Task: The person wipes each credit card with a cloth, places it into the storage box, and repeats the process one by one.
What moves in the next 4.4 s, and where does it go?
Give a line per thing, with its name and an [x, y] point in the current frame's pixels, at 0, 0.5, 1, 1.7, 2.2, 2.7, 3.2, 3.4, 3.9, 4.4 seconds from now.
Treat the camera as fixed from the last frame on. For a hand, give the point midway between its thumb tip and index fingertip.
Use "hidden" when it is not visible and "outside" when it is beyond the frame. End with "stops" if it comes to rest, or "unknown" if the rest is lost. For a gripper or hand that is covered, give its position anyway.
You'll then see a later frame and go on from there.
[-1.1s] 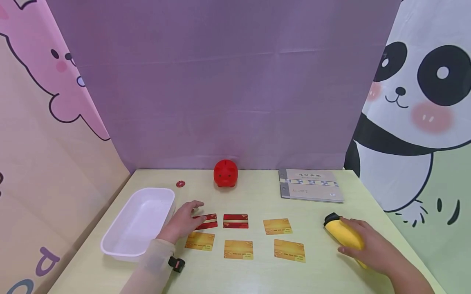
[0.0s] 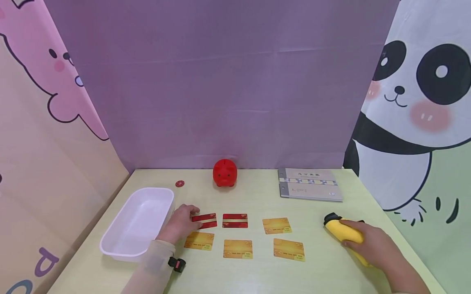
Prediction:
red credit card: [204, 221] [204, 221] [205, 220] [205, 219] [204, 219] [204, 219] [203, 216] [203, 212] [208, 203] [219, 207]
yellow and black handheld scanner: [346, 233] [346, 233] [347, 233] [347, 234] [347, 234] [347, 233] [347, 231] [345, 228] [341, 219] [328, 209]
left hand: [212, 214] [212, 216] [213, 218] [211, 217] [212, 215] [211, 217] [210, 211] [210, 206] [212, 199] [220, 202]
right hand: [346, 229] [348, 229] [348, 229] [348, 229] [348, 229] [348, 229] [349, 226] [349, 223] [344, 215] [332, 205]

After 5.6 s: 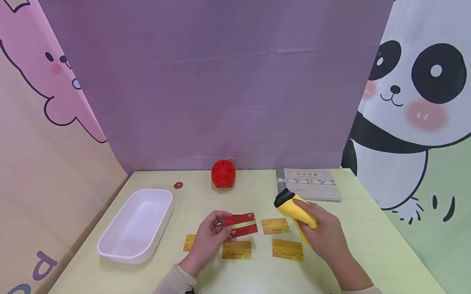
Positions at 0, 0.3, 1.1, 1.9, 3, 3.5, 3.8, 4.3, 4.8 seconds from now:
red credit card: [241, 225] [245, 227] [249, 230] [251, 233] [252, 234] [251, 233] [250, 233] [246, 230] [246, 231]
yellow and black handheld scanner: [295, 212] [287, 215] [275, 224] [267, 232] [267, 233] [269, 232] [272, 230] [281, 223] [283, 222]
left hand: [241, 218] [244, 220] [249, 223] [253, 225] [254, 226] [252, 225] [249, 224] [244, 223] [244, 223]
right hand: [302, 208] [296, 212] [283, 222] [276, 234] [275, 235] [278, 234] [282, 230] [290, 223] [291, 220]

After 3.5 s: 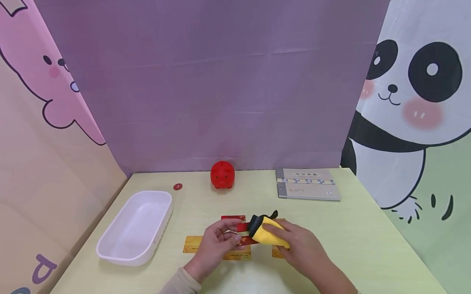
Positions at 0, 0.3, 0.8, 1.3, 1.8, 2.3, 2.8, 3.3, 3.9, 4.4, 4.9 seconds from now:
red credit card: [250, 234] [250, 233] [245, 231] [245, 232] [244, 231] [242, 228] [238, 230] [238, 234] [243, 231] [248, 230] [247, 231]
yellow and black handheld scanner: [269, 233] [272, 230] [280, 224] [282, 222] [282, 222] [282, 222] [282, 222] [282, 222] [280, 223] [275, 227] [268, 230]
left hand: [251, 225] [248, 225] [243, 224] [244, 224] [242, 224] [241, 223] [238, 220] [238, 219] [241, 220] [245, 223] [247, 224]
right hand: [277, 234] [281, 230] [289, 223] [290, 220] [292, 220] [291, 220] [291, 220] [291, 220] [290, 221] [283, 225] [277, 230]

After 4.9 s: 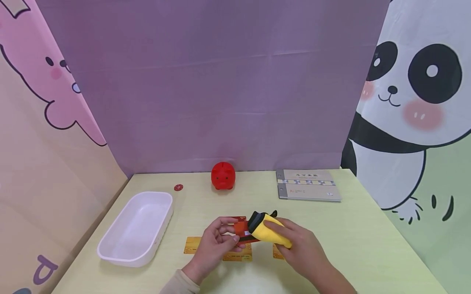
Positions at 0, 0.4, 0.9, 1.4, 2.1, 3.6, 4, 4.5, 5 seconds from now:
red credit card: [248, 232] [248, 232] [247, 230] [249, 232] [247, 230] [247, 231] [248, 229] [241, 222] [233, 215]
yellow and black handheld scanner: [269, 230] [263, 234] [266, 234] [265, 234] [267, 234] [272, 232] [283, 227] [299, 219] [308, 217]
left hand: [248, 225] [249, 225] [247, 224] [250, 226] [248, 224] [245, 224] [244, 223] [238, 220] [230, 214]
right hand: [278, 231] [274, 235] [276, 237] [276, 236] [276, 237] [281, 234] [291, 227] [306, 218] [314, 217]

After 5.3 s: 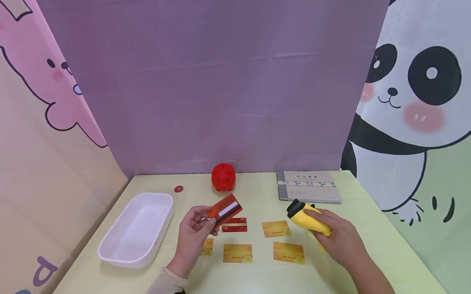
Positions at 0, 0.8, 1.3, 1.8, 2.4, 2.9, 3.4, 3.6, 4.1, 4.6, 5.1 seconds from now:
red credit card: [225, 210] [189, 201] [159, 202] [147, 210] [152, 218] [149, 222] [149, 229] [146, 237] stops
left hand: [224, 211] [191, 203] [164, 204] [154, 211] [160, 216] [158, 218] [159, 220] [159, 220] [162, 214] [180, 211] [203, 219]

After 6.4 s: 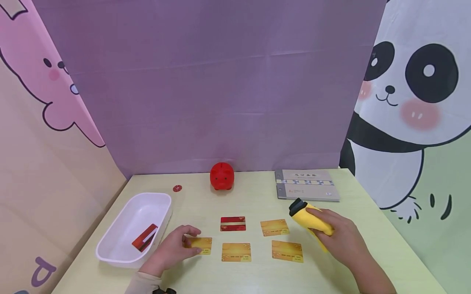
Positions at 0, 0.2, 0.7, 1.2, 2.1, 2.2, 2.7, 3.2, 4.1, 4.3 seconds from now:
gold credit card: [197, 246] [197, 246] [198, 246] [197, 246] [198, 249] [198, 249] [199, 248] [199, 247] [206, 238] [208, 232]
left hand: [212, 238] [211, 239] [209, 241] [207, 243] [208, 245] [208, 245] [207, 246] [208, 241] [211, 227] [211, 224]

